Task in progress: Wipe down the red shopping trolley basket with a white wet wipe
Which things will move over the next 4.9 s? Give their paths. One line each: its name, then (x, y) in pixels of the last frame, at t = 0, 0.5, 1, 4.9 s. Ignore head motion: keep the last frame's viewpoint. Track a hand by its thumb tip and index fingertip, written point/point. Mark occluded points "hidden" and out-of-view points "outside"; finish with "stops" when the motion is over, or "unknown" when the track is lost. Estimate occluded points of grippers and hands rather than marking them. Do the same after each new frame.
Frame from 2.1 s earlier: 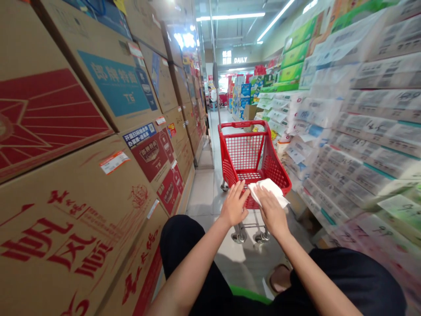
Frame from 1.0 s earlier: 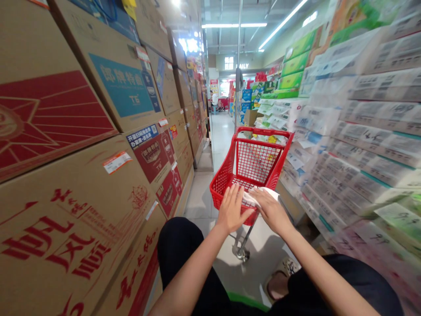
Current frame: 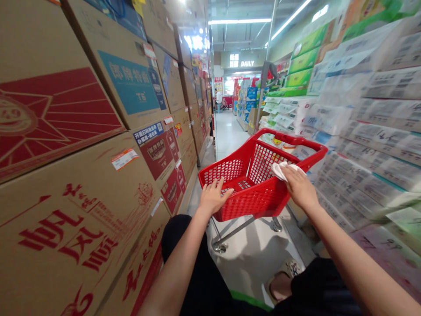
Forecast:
red shopping trolley: (257, 180) (259, 182) (258, 179) (270, 176)
white wet wipe: (281, 170) (281, 175) (287, 176) (276, 198)
left hand: (232, 191)/(224, 178) (246, 204)/(250, 189) (244, 206)/(250, 187) (276, 213)/(280, 189)
right hand: (285, 181)/(277, 167) (288, 190)/(278, 175) (288, 193)/(280, 177) (270, 203)/(276, 193)

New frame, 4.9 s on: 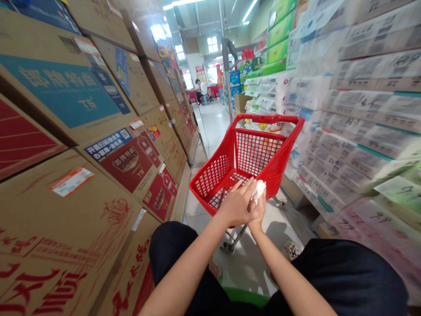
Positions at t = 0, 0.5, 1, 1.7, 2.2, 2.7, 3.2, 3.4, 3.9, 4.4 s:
red shopping trolley: (247, 169) (248, 167) (243, 165) (237, 169) (235, 169) (238, 169) (241, 168) (241, 168) (246, 164) (245, 162)
white wet wipe: (259, 190) hidden hidden (257, 165) (236, 193) (239, 193) (242, 188) (245, 187) (260, 180) (254, 194)
left hand: (256, 209)/(259, 182) (261, 211)/(261, 181) (248, 197)/(249, 177) (233, 208)/(223, 181) (229, 214)/(222, 185) (225, 198)/(230, 192) (231, 192)/(231, 190) (235, 190)/(234, 189) (230, 197)/(231, 190) (234, 199)/(237, 184)

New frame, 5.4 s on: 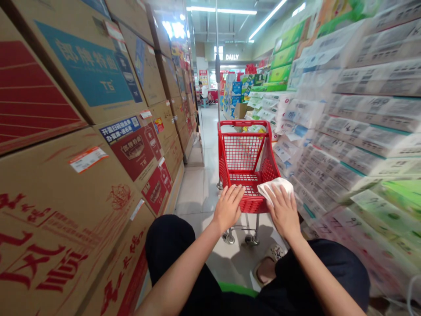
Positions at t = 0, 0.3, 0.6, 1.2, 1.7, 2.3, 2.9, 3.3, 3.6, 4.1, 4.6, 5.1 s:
white wet wipe: (276, 188) (267, 195) (277, 188) (283, 189) (295, 186) (266, 202) (285, 195) (292, 188) (272, 182) (292, 181) (276, 173) (240, 167)
left hand: (239, 207)/(246, 189) (239, 208)/(245, 189) (242, 210)/(249, 191) (250, 217)/(257, 198) (253, 210)/(257, 187) (259, 203)/(261, 183) (269, 208)/(273, 183) (238, 187)/(247, 170) (244, 190)/(252, 169) (235, 184)/(244, 168) (228, 177)/(236, 162) (227, 176)/(230, 164)
right hand: (268, 203)/(266, 188) (252, 207)/(247, 192) (269, 203)/(268, 188) (278, 203)/(276, 188) (302, 200)/(303, 188) (259, 222)/(263, 204) (279, 207)/(280, 191) (291, 204)/(292, 189) (263, 196)/(262, 180) (284, 190)/(287, 177) (267, 182)/(270, 169) (232, 184)/(233, 169)

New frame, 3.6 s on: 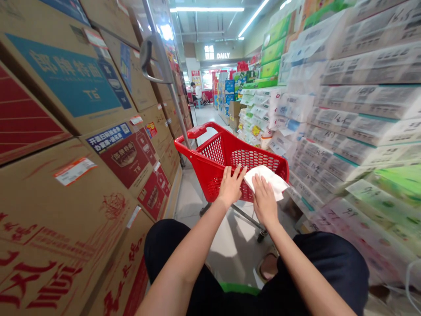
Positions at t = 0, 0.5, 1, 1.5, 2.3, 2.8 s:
red shopping trolley: (233, 167) (234, 172) (237, 173) (241, 172) (243, 168) (244, 168)
white wet wipe: (265, 180) (286, 177) (269, 171) (232, 167) (244, 180) (241, 179)
left hand: (239, 190)/(246, 169) (229, 184)/(237, 168) (221, 178)/(228, 162) (220, 177)/(222, 165) (234, 177)/(237, 166) (239, 178)/(239, 168)
right hand: (258, 195)/(255, 179) (278, 186)/(281, 173) (261, 180)/(263, 167) (226, 186)/(225, 170) (231, 191)/(240, 179) (228, 193)/(234, 178)

